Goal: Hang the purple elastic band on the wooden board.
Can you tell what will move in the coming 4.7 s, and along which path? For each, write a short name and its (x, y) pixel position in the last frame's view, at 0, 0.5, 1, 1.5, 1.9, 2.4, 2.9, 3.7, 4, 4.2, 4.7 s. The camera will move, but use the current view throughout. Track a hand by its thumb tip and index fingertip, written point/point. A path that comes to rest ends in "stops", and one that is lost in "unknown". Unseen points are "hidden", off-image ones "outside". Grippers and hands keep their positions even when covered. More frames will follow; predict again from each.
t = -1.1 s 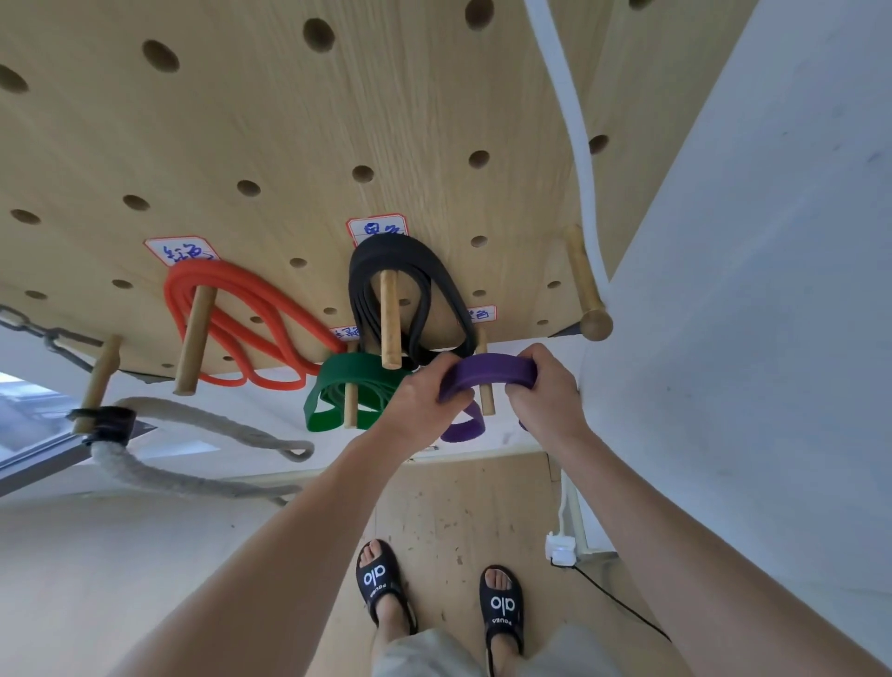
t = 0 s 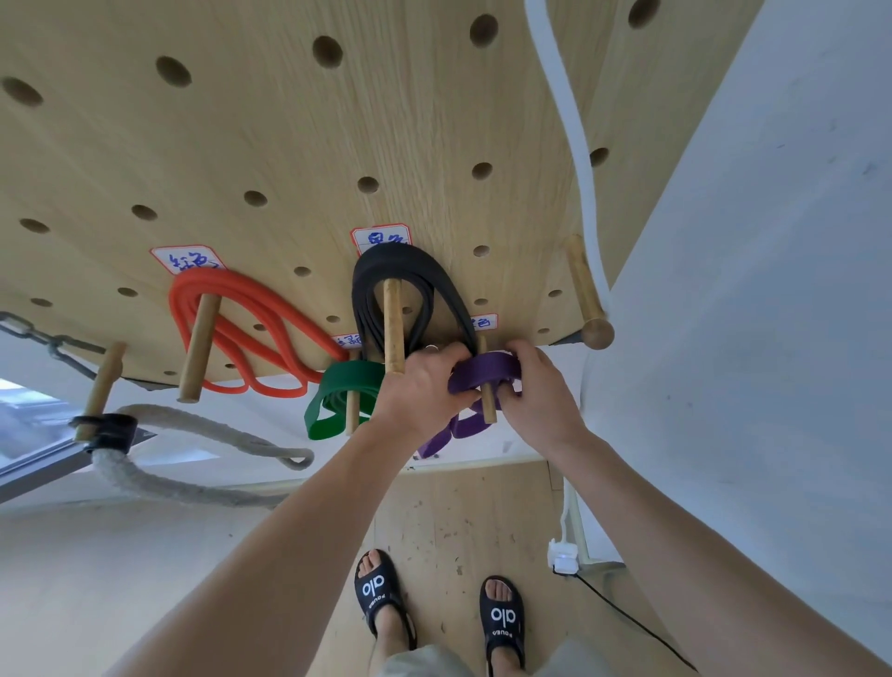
left hand: (477, 388)/(466, 370) (472, 390)/(464, 371) (470, 387)/(469, 362) (462, 396)/(458, 365) (406, 430)/(420, 404) (401, 440)/(422, 397) (387, 449)/(407, 406) (385, 450)/(401, 411) (394, 444)/(410, 402) (398, 436)/(408, 406) (398, 427)/(413, 414)
right hand: (503, 382)/(499, 359) (494, 387)/(482, 359) (495, 376)/(486, 359) (493, 380)/(488, 352) (483, 457)/(496, 443) (433, 417)/(446, 421) (440, 405)/(448, 428) (450, 399)/(445, 425) (440, 397)/(434, 421) (457, 397)/(446, 417) (442, 425)/(440, 431)

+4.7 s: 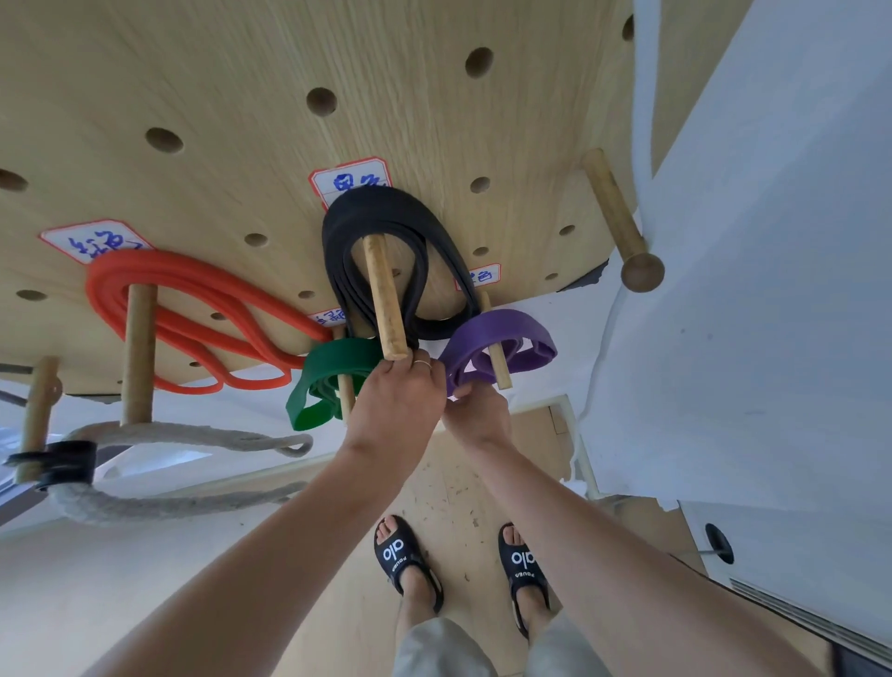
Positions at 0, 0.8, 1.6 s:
left hand: (401, 405)/(415, 389) (467, 349)/(443, 334) (481, 339)/(467, 319)
right hand: (447, 395)/(447, 402) (523, 375)/(532, 363) (527, 343)/(508, 311)

